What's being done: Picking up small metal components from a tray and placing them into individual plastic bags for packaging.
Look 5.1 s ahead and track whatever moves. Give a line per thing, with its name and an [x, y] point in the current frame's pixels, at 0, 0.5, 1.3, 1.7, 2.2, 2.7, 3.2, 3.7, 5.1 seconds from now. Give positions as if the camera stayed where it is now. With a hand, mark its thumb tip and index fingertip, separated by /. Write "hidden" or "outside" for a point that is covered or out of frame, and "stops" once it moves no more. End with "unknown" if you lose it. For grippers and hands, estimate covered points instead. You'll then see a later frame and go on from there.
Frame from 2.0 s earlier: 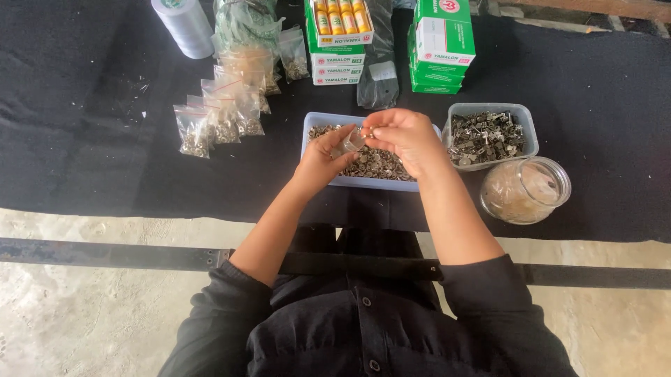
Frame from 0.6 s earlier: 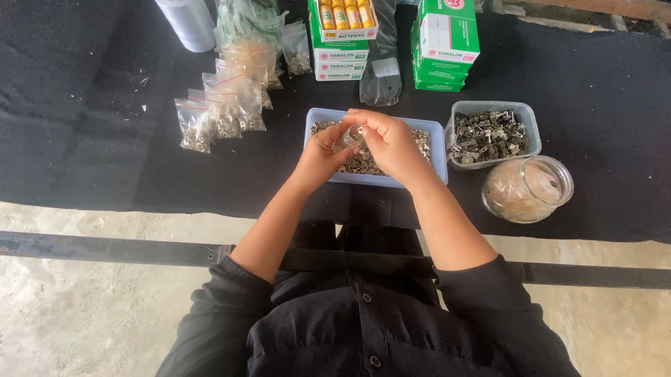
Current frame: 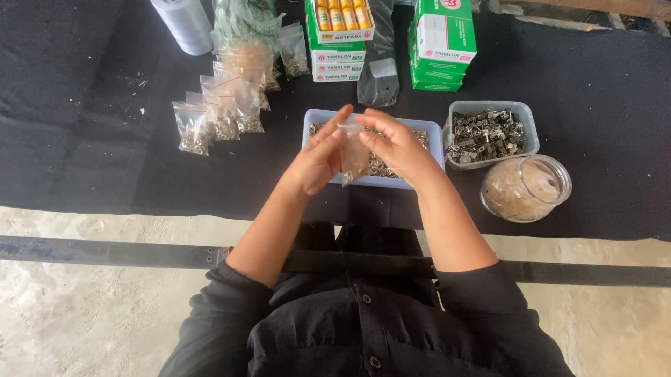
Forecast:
small clear zip bag: [353, 153] [369, 151] [364, 156] [365, 153] [340, 166] [229, 121] stops
left hand: [341, 133]/[346, 108] [376, 166]/[378, 153] [379, 180]/[381, 167] [374, 182]/[374, 166] [331, 154]/[334, 155] [219, 118]/[227, 119] [218, 125]/[197, 92] [283, 158]/[282, 132] [414, 223]/[418, 189]
right hand: [362, 134]/[356, 118] [370, 131]/[377, 125] [370, 141]/[366, 139] [370, 139]/[367, 142] [379, 159]/[378, 152] [448, 188]/[440, 181] [565, 177]/[561, 167] [536, 180]/[528, 189] [427, 167]/[412, 190]

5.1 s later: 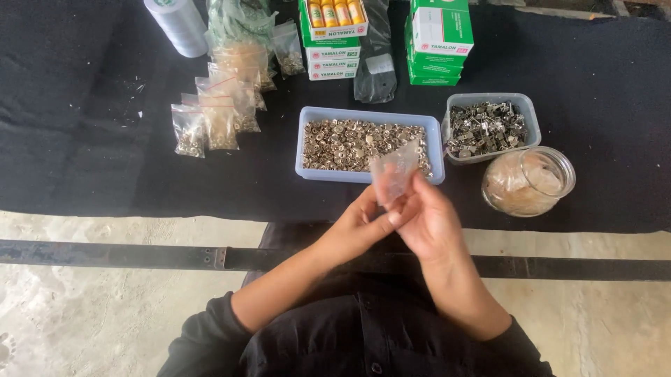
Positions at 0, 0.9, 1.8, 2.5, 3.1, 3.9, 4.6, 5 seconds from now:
small clear zip bag: [393, 173] [359, 201] [366, 241] [350, 250] [338, 232] [335, 223] [345, 120] [348, 129]
left hand: [405, 219]/[410, 185] [366, 193]/[374, 186] [375, 252]/[382, 223] [362, 272]/[377, 238] [338, 228]/[350, 210] [333, 217]/[345, 198] [355, 132]/[344, 109] [355, 139]/[348, 114]
right hand: [418, 163]/[403, 186] [386, 224]/[385, 224] [361, 262]/[379, 257] [358, 266]/[363, 266] [337, 133]/[326, 132] [373, 170]/[361, 142] [380, 153]/[376, 139] [390, 127]/[385, 123]

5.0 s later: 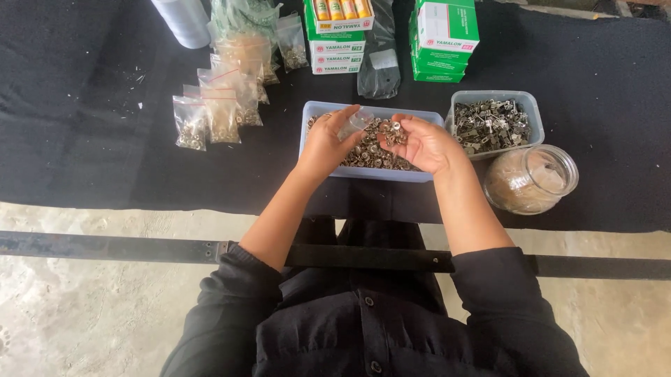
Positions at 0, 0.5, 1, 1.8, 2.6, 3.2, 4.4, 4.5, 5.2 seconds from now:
small clear zip bag: [354, 125] [363, 132] stops
bunch of small silver metal components: [395, 134] [395, 129] [391, 129] [384, 122] [381, 122] [377, 126] hidden hidden hidden
left hand: [361, 135]/[355, 109] [368, 145]/[365, 117] [369, 146]/[365, 119] [365, 145]/[365, 120] stops
right hand: [397, 123]/[392, 119] [399, 124]/[393, 116] [384, 126]/[383, 114] [382, 124]/[377, 110] [379, 127]/[376, 112] [381, 127]/[377, 113] [372, 115]/[367, 95] [378, 96]/[371, 89] [418, 99]/[372, 76]

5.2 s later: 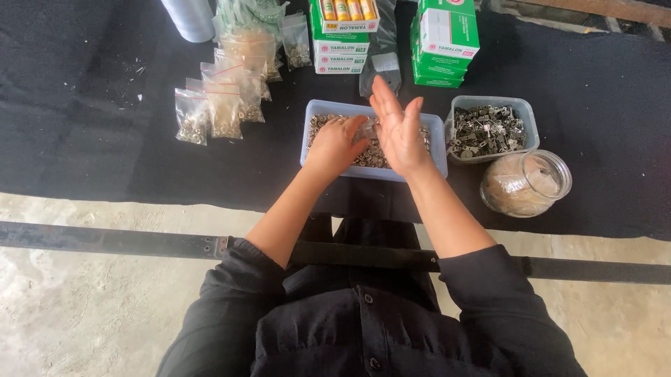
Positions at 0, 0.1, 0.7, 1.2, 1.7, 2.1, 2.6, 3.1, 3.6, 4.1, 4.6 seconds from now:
bunch of small silver metal components: hidden hidden hidden hidden hidden [398, 137] [399, 137] [385, 125] [375, 124] [372, 126] hidden
right hand: [424, 100]/[378, 77] [427, 102]/[380, 78] [436, 102]/[377, 83] [391, 113]/[377, 115] [382, 155]/[376, 144] [403, 133]/[398, 124] [401, 131]/[397, 122] [384, 125]/[380, 114] [378, 127]/[372, 115] [379, 129]/[370, 113] [381, 127]/[368, 108]

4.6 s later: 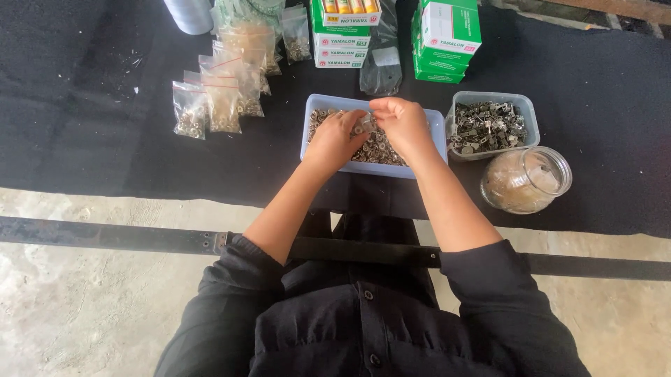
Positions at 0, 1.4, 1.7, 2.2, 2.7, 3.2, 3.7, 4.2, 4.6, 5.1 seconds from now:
small clear zip bag: [363, 125] [374, 140] [388, 142] [394, 152] [390, 164] [333, 153] [189, 102] [193, 107] stops
left hand: [366, 137]/[363, 114] [369, 110]/[386, 101] [396, 162]/[399, 146] [402, 172]/[404, 163] [392, 166]/[402, 156] [329, 140]/[337, 144] [211, 96]/[219, 99] [206, 112]/[166, 92] [295, 171]/[282, 135] [337, 194]/[339, 163]
right hand: [382, 122]/[370, 102] [379, 122]/[381, 109] [398, 125]/[399, 111] [411, 130]/[405, 123] [406, 149]/[400, 142] [411, 162]/[406, 155] [423, 170]/[417, 165] [561, 153]/[559, 141] [542, 169]/[543, 160] [607, 147]/[607, 143]

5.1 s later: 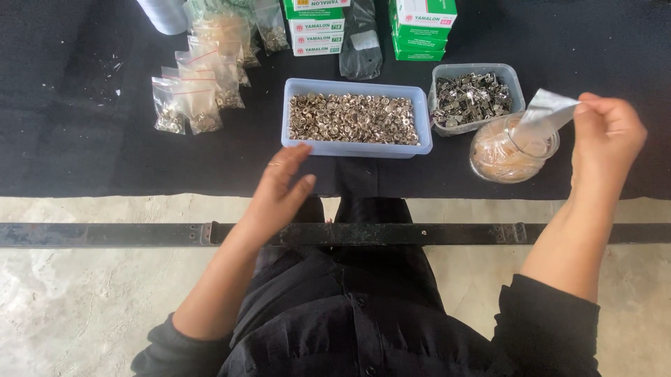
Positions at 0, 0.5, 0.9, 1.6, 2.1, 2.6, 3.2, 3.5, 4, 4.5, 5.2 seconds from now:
small clear zip bag: [543, 115] [359, 191] [354, 191] [364, 210] [343, 237] [331, 219] [329, 219] [328, 220] [309, 150] [329, 96] [337, 110]
left hand: [313, 178]/[313, 147] [331, 165]/[384, 177] [360, 181]/[373, 174] [371, 223]/[372, 203] [348, 260]/[362, 227] [343, 237]/[357, 212] [327, 217]/[344, 203] [327, 218]/[342, 202] [306, 148]/[317, 127] [342, 111]/[329, 86] [345, 123]/[338, 97]
right hand: [584, 107]/[584, 103] [368, 229]/[363, 224] [399, 205]/[393, 200] [361, 237]/[355, 212] [355, 254]/[354, 261] [339, 235]/[328, 230] [322, 125]/[304, 125] [333, 135]/[329, 133] [382, 131]/[371, 113] [378, 128]/[371, 120] [385, 106]/[377, 98]

